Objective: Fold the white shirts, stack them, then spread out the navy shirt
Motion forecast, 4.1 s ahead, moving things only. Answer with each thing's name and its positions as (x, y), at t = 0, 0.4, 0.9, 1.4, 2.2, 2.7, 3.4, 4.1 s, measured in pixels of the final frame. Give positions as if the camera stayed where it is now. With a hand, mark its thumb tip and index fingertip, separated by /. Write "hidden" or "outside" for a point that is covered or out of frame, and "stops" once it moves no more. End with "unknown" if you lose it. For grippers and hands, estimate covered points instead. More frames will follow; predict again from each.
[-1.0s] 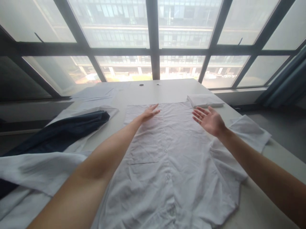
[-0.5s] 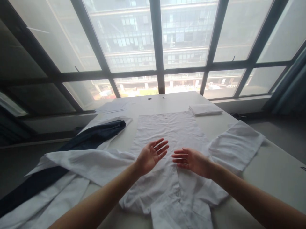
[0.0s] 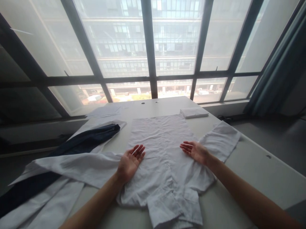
left hand: (135, 151)/(137, 147) (137, 152)/(139, 148) (138, 152)/(139, 148) (138, 152)/(139, 147) (140, 153)/(141, 148) (142, 148)/(144, 146) (200, 153)/(198, 141) (176, 130)/(176, 130)
right hand: (188, 143)/(185, 141) (190, 141)/(188, 139) (225, 136)/(226, 132) (228, 136)/(227, 133) unknown

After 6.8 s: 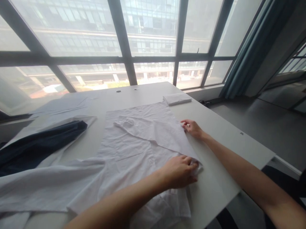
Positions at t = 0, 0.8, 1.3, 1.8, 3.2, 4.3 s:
left hand: (197, 182)/(198, 167) (188, 159)/(188, 159) (180, 148)/(179, 136) (125, 123)/(117, 123) (198, 175)/(193, 170) (196, 157)/(193, 160)

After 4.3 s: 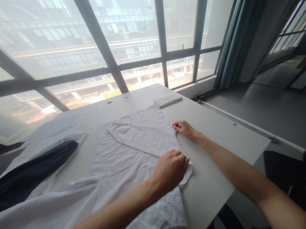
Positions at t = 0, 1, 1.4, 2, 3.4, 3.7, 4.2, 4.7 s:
left hand: (187, 161)/(186, 164) (200, 182)/(196, 154) (203, 196)/(208, 170) (187, 162)/(193, 153) (154, 125)/(157, 124) (115, 126)/(116, 123) (116, 133)/(115, 131) (112, 133)/(109, 128)
right hand: (175, 128)/(172, 128) (179, 119)/(171, 123) (182, 115)/(171, 122) (183, 114)/(171, 120) (180, 120)/(176, 120) (175, 127)/(171, 125) (172, 133)/(170, 131) (173, 132)/(169, 130)

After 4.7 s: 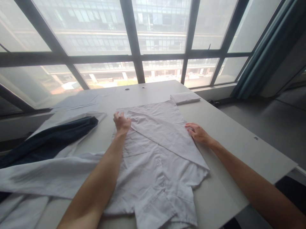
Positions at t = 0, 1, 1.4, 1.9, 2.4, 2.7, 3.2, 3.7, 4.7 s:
right hand: (188, 129)/(184, 127) (203, 115)/(192, 117) (191, 139)/(184, 150) (191, 126)/(181, 132) (212, 116)/(196, 116) (209, 116)/(192, 119) (207, 117)/(195, 119) (205, 118)/(195, 121) (179, 119)/(176, 123)

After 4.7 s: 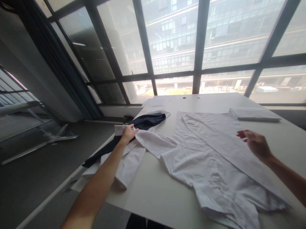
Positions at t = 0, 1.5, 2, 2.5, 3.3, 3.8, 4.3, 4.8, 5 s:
left hand: (137, 129)/(135, 125) (164, 137)/(167, 136) (163, 137)/(165, 136) (169, 140)/(172, 137) (179, 163)/(182, 165) (179, 163)/(183, 165) (173, 145)/(176, 139) (172, 143)/(174, 137) (172, 140)/(173, 136)
right hand: (244, 130)/(238, 134) (202, 141)/(205, 138) (209, 121)/(212, 122) (233, 101)/(235, 99) unknown

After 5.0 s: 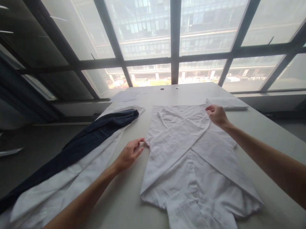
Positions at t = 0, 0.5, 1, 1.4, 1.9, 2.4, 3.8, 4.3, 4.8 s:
left hand: (143, 147)/(145, 140) (146, 142)/(147, 135) (148, 147)/(157, 144) (156, 154)/(160, 143) (164, 167)/(168, 151) (167, 170)/(170, 154) (156, 152)/(156, 140) (158, 155)/(158, 141) (157, 150)/(158, 138)
right hand: (208, 113)/(204, 112) (164, 178)/(165, 182) (148, 203)/(146, 201) (149, 206)/(146, 207) (179, 123)/(171, 127) (201, 112)/(197, 112) (180, 135)/(179, 130) (185, 131)/(186, 123) (186, 129)/(188, 121)

